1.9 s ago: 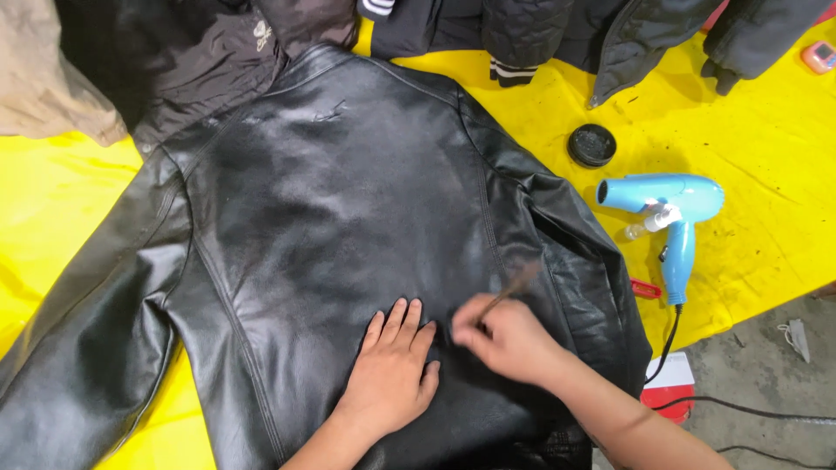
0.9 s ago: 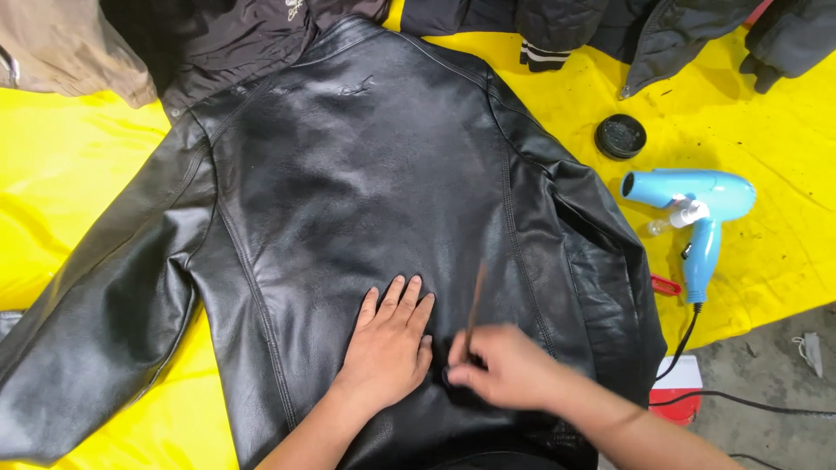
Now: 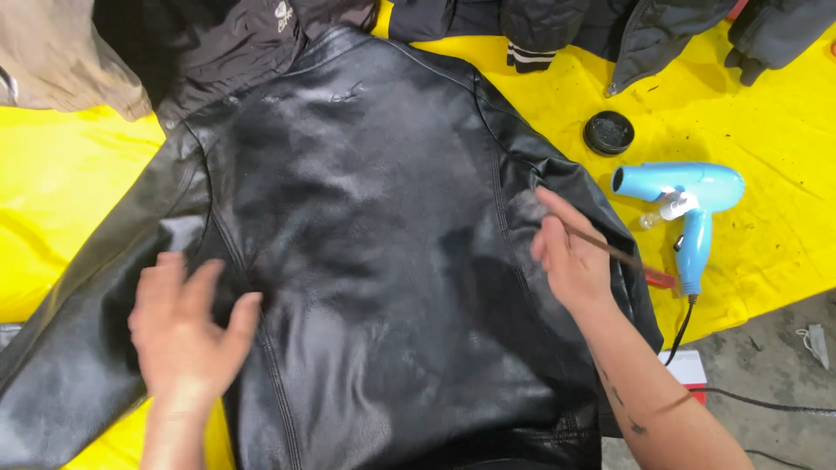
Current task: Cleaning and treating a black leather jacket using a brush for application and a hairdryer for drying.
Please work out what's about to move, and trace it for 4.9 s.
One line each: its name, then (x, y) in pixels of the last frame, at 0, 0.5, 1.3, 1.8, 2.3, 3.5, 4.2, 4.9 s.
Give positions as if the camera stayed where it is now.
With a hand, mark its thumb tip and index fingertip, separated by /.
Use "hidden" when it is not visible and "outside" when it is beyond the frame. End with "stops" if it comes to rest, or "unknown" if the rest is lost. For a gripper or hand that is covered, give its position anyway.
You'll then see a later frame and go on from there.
wooden-handled brush: (583, 235) (485, 200) (490, 173) (490, 276) (501, 256) (475, 247) (503, 233) (501, 222)
black leather jacket: (370, 248) (366, 253) (373, 218) (369, 226) stops
left hand: (253, 300)/(215, 264) (243, 228)/(182, 210) (229, 185)/(192, 141) (442, 307)/(426, 259) (439, 310)/(425, 260) (430, 313)/(425, 267) stops
right hand: (549, 218)/(538, 191) (472, 189)/(487, 155) (498, 138)/(493, 119) (460, 274)/(464, 267) (457, 282)/(461, 278) (443, 295)/(453, 293) (453, 267)/(462, 267) (451, 257)/(460, 254)

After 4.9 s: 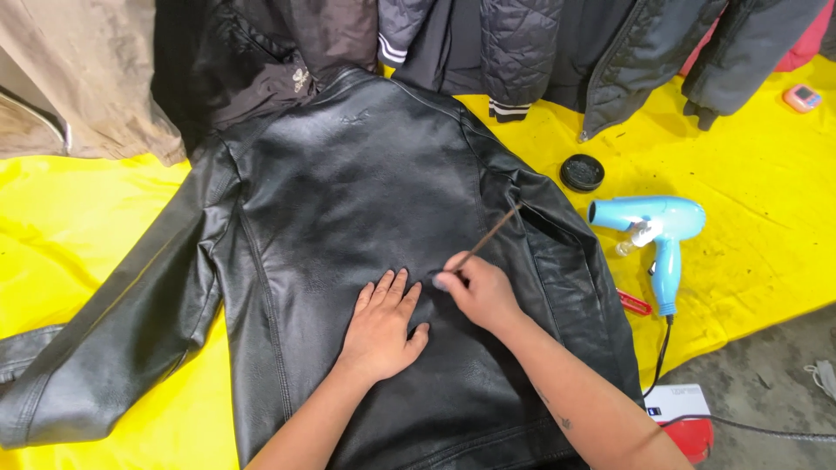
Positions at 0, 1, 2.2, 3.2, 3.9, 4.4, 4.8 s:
wooden-handled brush: (479, 244) (498, 241) (487, 262) (486, 329) (554, 326) (548, 287) (473, 253)
right hand: (436, 275)/(445, 274) (454, 259)/(459, 262) (441, 272)/(444, 273) (440, 336)/(446, 336) (505, 330)/(508, 331) (514, 305)/(526, 308) (617, 238)/(646, 225)

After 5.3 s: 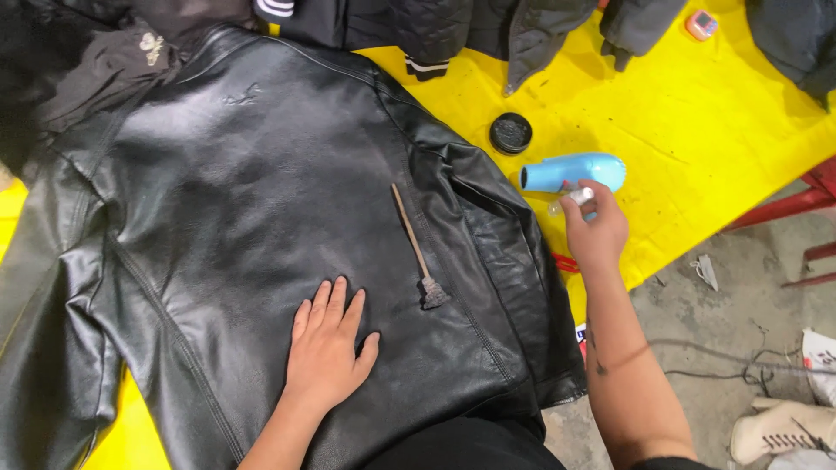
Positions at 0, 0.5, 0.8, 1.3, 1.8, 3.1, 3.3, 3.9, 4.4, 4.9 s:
wooden-handled brush: (417, 247) (417, 247) (417, 247) (417, 247) (417, 247) (417, 247) (417, 247) (417, 247) (388, 245) (395, 298)
small clear spray bottle: (572, 200) (508, 242) (494, 247) (510, 243) (474, 167) (598, 240) (593, 210) (569, 220) (561, 221) (561, 221)
right hand: (567, 200)/(577, 187) (525, 220)/(500, 197) (480, 254)/(477, 220) (491, 228)/(491, 217) (461, 157)/(458, 142) (591, 225)/(585, 243) (583, 202)/(588, 194) (564, 218)/(599, 194) (414, 287)/(421, 273) (379, 322)/(377, 316)

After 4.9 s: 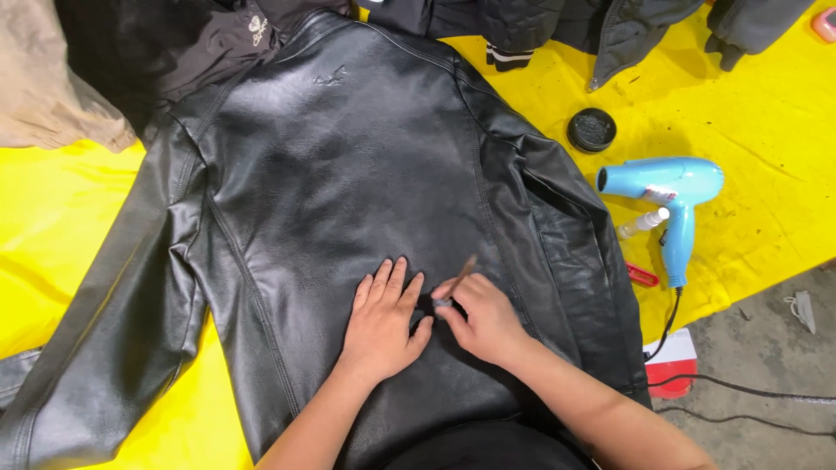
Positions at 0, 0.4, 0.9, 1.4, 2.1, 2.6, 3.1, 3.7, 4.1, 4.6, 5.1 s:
wooden-handled brush: (455, 283) (526, 261) (513, 232) (497, 231) (449, 271) (449, 260) (444, 249) (522, 230) (493, 283) (498, 333) (529, 357)
left hand: (428, 321)/(418, 278) (427, 321)/(419, 278) (427, 321)/(419, 278) (426, 321)/(418, 278) (425, 322)/(417, 280) (427, 323)/(417, 279) (428, 322)/(418, 280) (426, 321)/(417, 280) (427, 321)/(418, 279) (428, 320)/(418, 278) (454, 365)/(437, 314)
right hand: (436, 305)/(435, 299) (474, 284)/(473, 277) (468, 267)/(471, 254) (459, 259)/(461, 249) (427, 292)/(428, 285) (429, 280)/(432, 273) (426, 265)/(431, 259) (473, 255)/(480, 246) (456, 294)/(456, 289) (449, 341)/(451, 335) (469, 354)/(472, 349)

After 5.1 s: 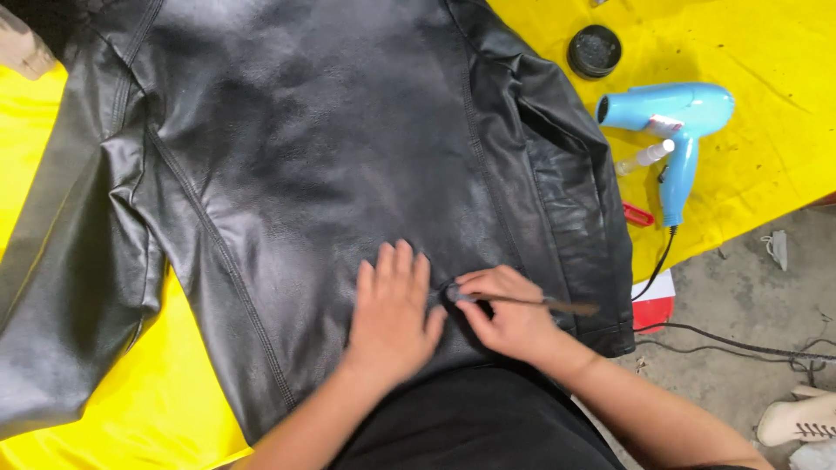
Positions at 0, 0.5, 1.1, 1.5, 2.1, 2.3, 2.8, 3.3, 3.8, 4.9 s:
wooden-handled brush: (520, 300) (476, 267) (542, 252) (482, 279) (518, 304) (577, 247) (550, 274) (583, 253) (567, 252) (553, 262)
left hand: (441, 310)/(422, 259) (444, 339)/(428, 293) (440, 338)/(428, 311) (441, 340)/(426, 310) (441, 339)/(426, 316) (442, 339)/(429, 316) (443, 340)/(430, 313) (444, 341)/(431, 313) (445, 341)/(436, 314) (470, 318)/(463, 266)
right hand: (457, 299)/(459, 294) (430, 281)/(431, 273) (482, 267)/(484, 263) (428, 296)/(432, 286) (453, 313)/(457, 305) (516, 262)/(523, 255) (509, 278)/(513, 271) (522, 270)/(532, 268) (511, 272)/(520, 262) (505, 252)/(502, 250)

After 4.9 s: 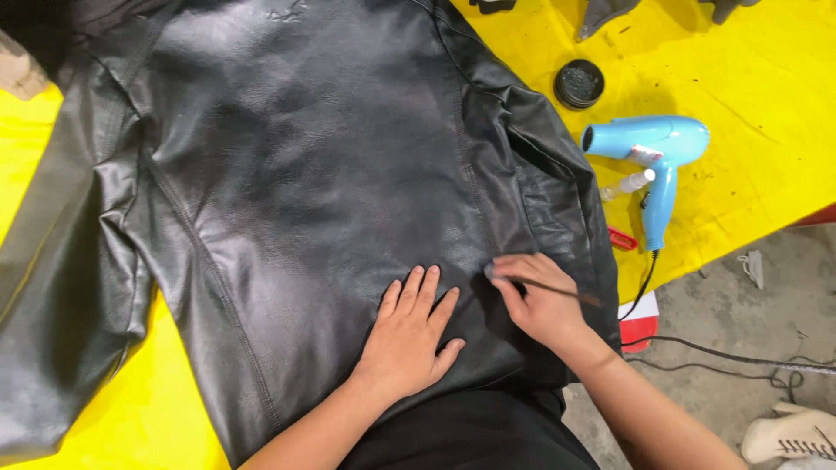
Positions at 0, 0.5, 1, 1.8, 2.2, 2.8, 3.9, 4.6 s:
wooden-handled brush: (542, 286) (531, 240) (503, 186) (493, 247) (492, 225) (483, 208) (436, 236) (437, 219)
left hand: (462, 341)/(455, 289) (462, 342)/(454, 290) (463, 342)/(455, 290) (465, 343)/(455, 292) (464, 345)/(457, 292) (465, 346)/(457, 294) (398, 311)/(375, 266) (397, 312)/(374, 267)
right hand: (496, 276)/(493, 274) (493, 240)/(490, 234) (475, 193)/(469, 189) (463, 259)/(459, 255) (467, 241)/(464, 236) (453, 229)/(452, 226) (412, 270)/(415, 263) (412, 258)/(414, 258)

